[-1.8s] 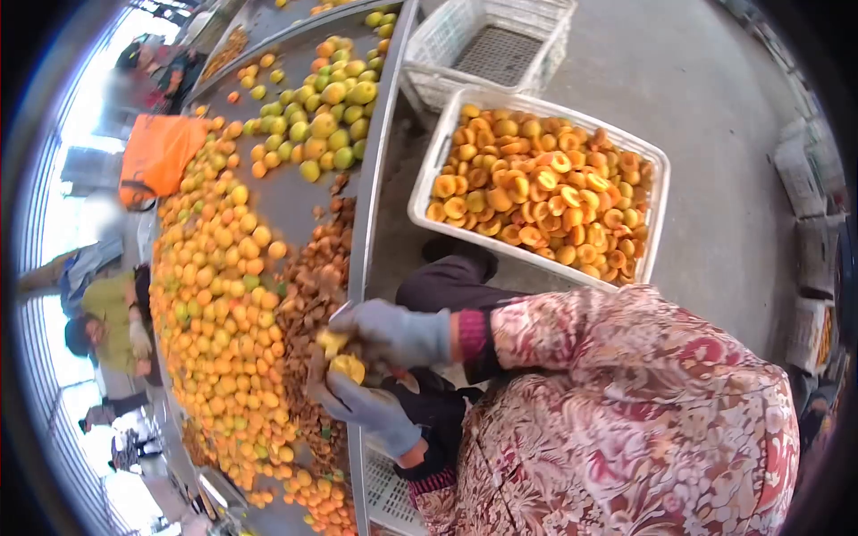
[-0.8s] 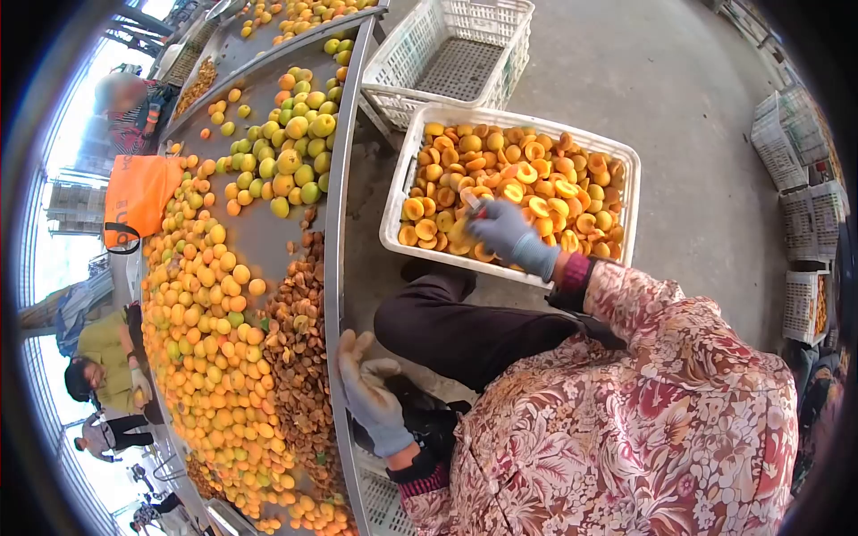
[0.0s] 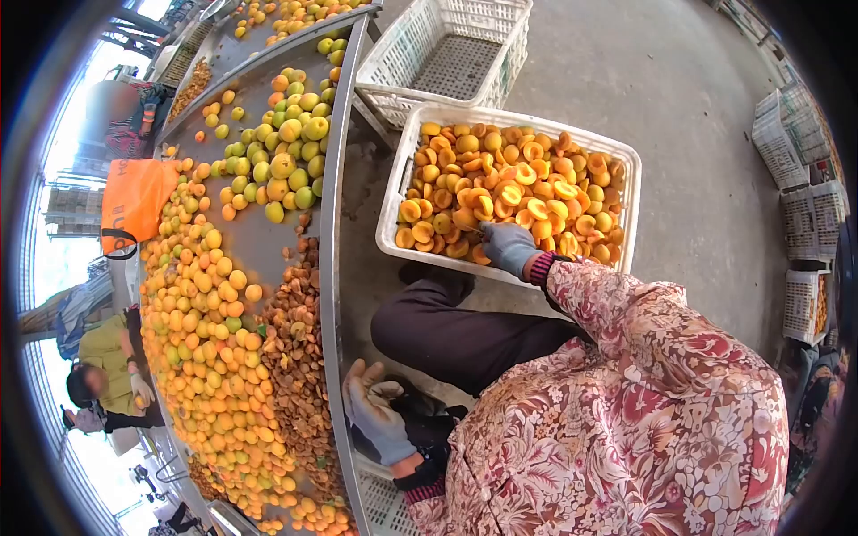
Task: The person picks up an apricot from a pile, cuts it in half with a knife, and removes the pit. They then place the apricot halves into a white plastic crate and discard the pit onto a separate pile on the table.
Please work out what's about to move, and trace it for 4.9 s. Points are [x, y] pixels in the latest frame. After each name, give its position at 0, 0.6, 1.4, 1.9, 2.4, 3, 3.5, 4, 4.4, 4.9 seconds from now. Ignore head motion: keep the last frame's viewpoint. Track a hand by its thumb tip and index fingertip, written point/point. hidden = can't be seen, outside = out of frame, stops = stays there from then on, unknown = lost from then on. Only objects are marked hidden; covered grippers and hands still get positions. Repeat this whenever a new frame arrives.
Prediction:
curved knife with red handle: [480, 232] [470, 180] [530, 222] hidden hidden [504, 205] [512, 214] [574, 238] [513, 225] [459, 165]
left hand: [353, 383]/[363, 364] [382, 382]/[375, 363] [395, 388]/[386, 369] [403, 382]/[400, 366] [404, 383]/[399, 367] [408, 385]/[402, 366] [406, 386]/[401, 371] [405, 384]/[399, 364] [405, 383]/[398, 366] [400, 364]/[408, 360]
right hand: [485, 247]/[486, 238] [480, 196]/[477, 187] [543, 234]/[533, 223] [582, 243]/[577, 230] [561, 206]/[553, 185] [511, 224]/[512, 203] [524, 235]/[517, 219] [583, 259]/[576, 252] [525, 244]/[525, 239] [461, 181]/[469, 177]

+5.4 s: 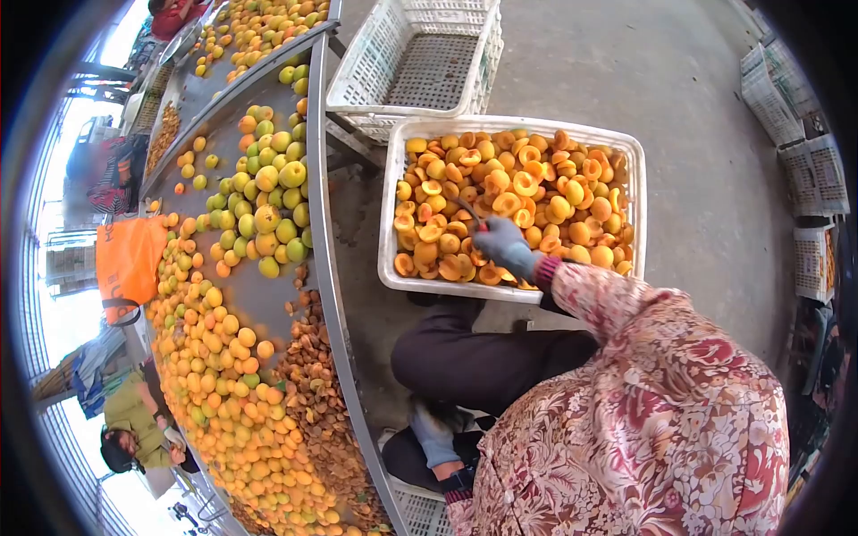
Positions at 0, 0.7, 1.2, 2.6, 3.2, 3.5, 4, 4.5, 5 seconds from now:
curved knife with red handle: [475, 218] [538, 184] [473, 240] [525, 235] [499, 189] [460, 202] [450, 231] [454, 198] [437, 199]
left hand: [437, 402]/[430, 390] [426, 408]/[430, 398] [441, 419]/[433, 403] [444, 424]/[437, 409] [437, 412]/[440, 404] [442, 406]/[437, 395] [427, 393]/[438, 381] [427, 399]/[439, 390] [423, 385]/[434, 373]
right hand: [474, 239]/[474, 238] [545, 207]/[543, 201] [490, 260]/[488, 248] [530, 252]/[535, 245] [519, 207]/[515, 199] [476, 217]/[466, 203] [475, 246]/[465, 228] [470, 207]/[466, 202] [462, 201]/[447, 195]

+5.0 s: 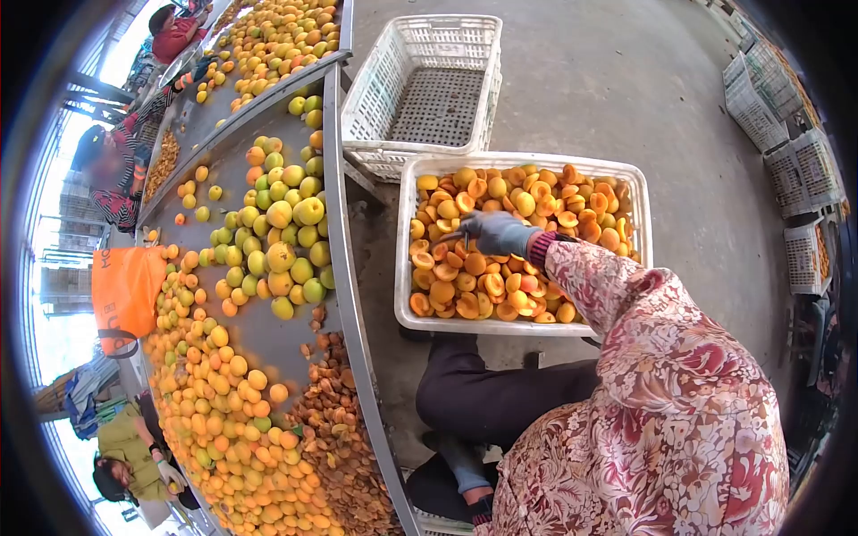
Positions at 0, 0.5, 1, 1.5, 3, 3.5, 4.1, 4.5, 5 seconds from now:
curved knife with red handle: [454, 237] [431, 221] [523, 224] [390, 424] [358, 467] [427, 497] outside outside outside
orange apricot: hidden hidden hidden hidden [308, 511] outside outside outside outside
left hand: [444, 423]/[454, 410] [443, 424]/[453, 411] [456, 436]/[448, 425] outside [310, 510]/[291, 507] outside outside outside outside
right hand: [480, 239]/[464, 233] [452, 224]/[444, 219] [524, 251]/[518, 244] [409, 445]/[402, 441] [383, 480]/[376, 474] [445, 511]/[445, 505] outside outside/[480, 531] outside

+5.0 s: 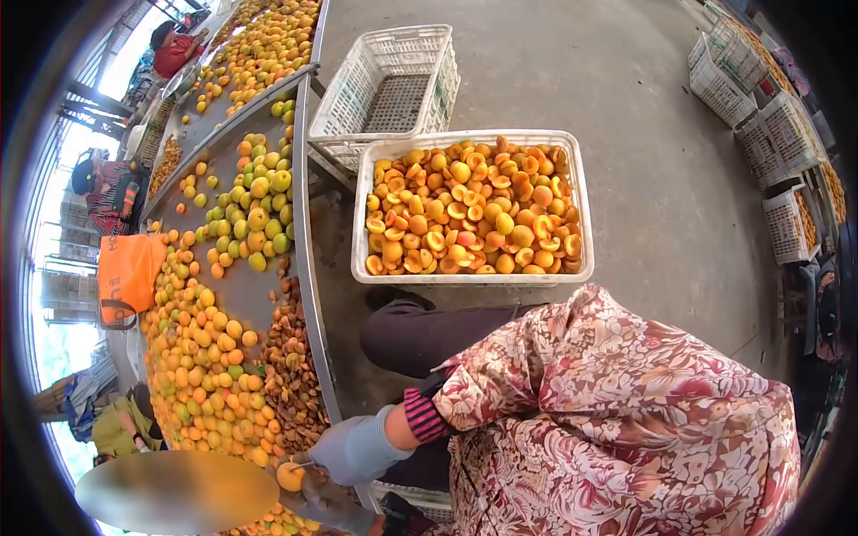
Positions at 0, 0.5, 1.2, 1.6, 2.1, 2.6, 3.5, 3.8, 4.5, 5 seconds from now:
curved knife with red handle: [306, 464] hidden hidden hidden hidden [329, 423] [286, 419] [288, 434] [286, 406] [264, 359]
orange apricot: [291, 476] [291, 442] [290, 439] [293, 422] [281, 429] [296, 430] [297, 444] [296, 436] [293, 419] [290, 405]
left hand: [300, 480]/[273, 468] [301, 461]/[300, 437] [285, 461]/[286, 425] [312, 386]/[303, 364] [280, 451]/[285, 412] [279, 442]/[299, 408] [285, 457]/[288, 440] [288, 467]/[289, 456] [291, 433]/[284, 429] [273, 426]/[292, 427]
right hand: [356, 475]/[350, 469] [325, 457]/[319, 448] [334, 444]/[329, 434] [325, 428]/[324, 414] [342, 435]/[338, 421] [353, 427]/[344, 412] [293, 442]/[299, 436] [294, 457]/[301, 454] [282, 433]/[295, 432] [267, 400]/[275, 403]

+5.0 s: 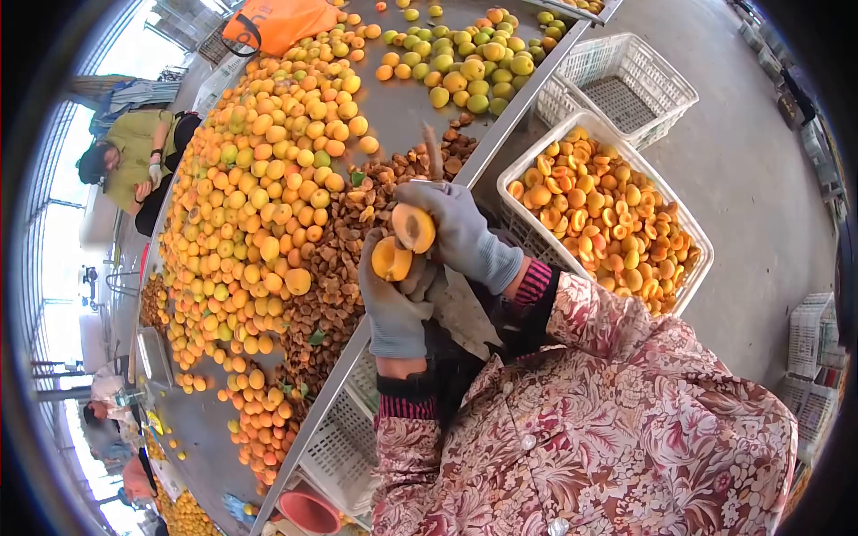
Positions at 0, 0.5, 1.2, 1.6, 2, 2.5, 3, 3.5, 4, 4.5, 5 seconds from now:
curved knife with red handle: [436, 167] [554, 201] [554, 197] [558, 201] [593, 166] [517, 165] [485, 130] [426, 193] [421, 179] [424, 158] [406, 166]
orange apricot: [413, 228] [522, 213] [540, 233] [539, 222] [557, 194] [419, 234] [410, 277] [411, 293] [404, 278] [379, 264] [362, 259]
orange apricot half: [391, 259] [457, 239] [495, 227] [465, 222] hidden hidden hidden hidden hidden hidden hidden
brown apricot pit: [413, 226] [523, 214] [542, 230] [540, 222] [512, 234] [464, 256] [411, 280] [408, 295] [392, 275] [381, 260] [362, 259]
left hand: [371, 231]/[401, 248] [431, 213]/[477, 210] [469, 195]/[507, 193] [441, 207]/[479, 201] [530, 205]/[527, 180] [421, 236]/[398, 201] [403, 304]/[392, 239] [383, 308]/[398, 267] [384, 264]/[400, 251] [360, 251]/[371, 239] [327, 256]/[355, 231]
right hand: [397, 203]/[395, 212] [544, 180]/[516, 199] [543, 207]/[511, 208] [551, 190]/[515, 206] [575, 200]/[556, 179] [497, 201]/[483, 202] [445, 155]/[390, 151] [376, 226]/[355, 215] [385, 207]/[368, 195] [392, 177]/[377, 172] [377, 184]/[365, 180]

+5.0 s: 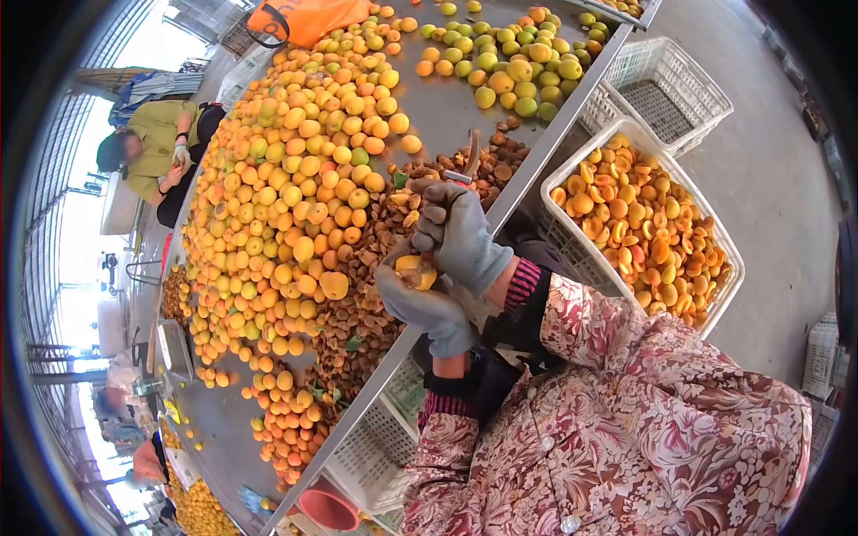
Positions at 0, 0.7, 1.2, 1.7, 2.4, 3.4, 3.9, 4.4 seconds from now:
curved knife with red handle: [464, 174] [427, 264] [479, 154] [657, 213] [661, 237] [622, 146] [712, 166] [535, 241]
orange apricot: [416, 272] [527, 250] [582, 240] hidden hidden hidden hidden hidden
large orange apricot: [334, 284] [334, 284] [334, 284] [334, 284] [336, 284] [329, 286] [334, 263] [420, 296]
left hand: [378, 269]/[408, 242] [399, 256]/[429, 256] [557, 238]/[582, 240] [590, 231]/[583, 201] [347, 293]/[316, 280] [326, 288]/[316, 284] [337, 281]/[316, 252] [445, 326]/[386, 261]
right hand: [432, 192]/[418, 187] [429, 282]/[427, 259] [497, 179]/[505, 169] [643, 211]/[644, 219] [649, 238]/[647, 239] [629, 156]/[629, 151] [694, 166]/[691, 163] [546, 272]/[530, 279]

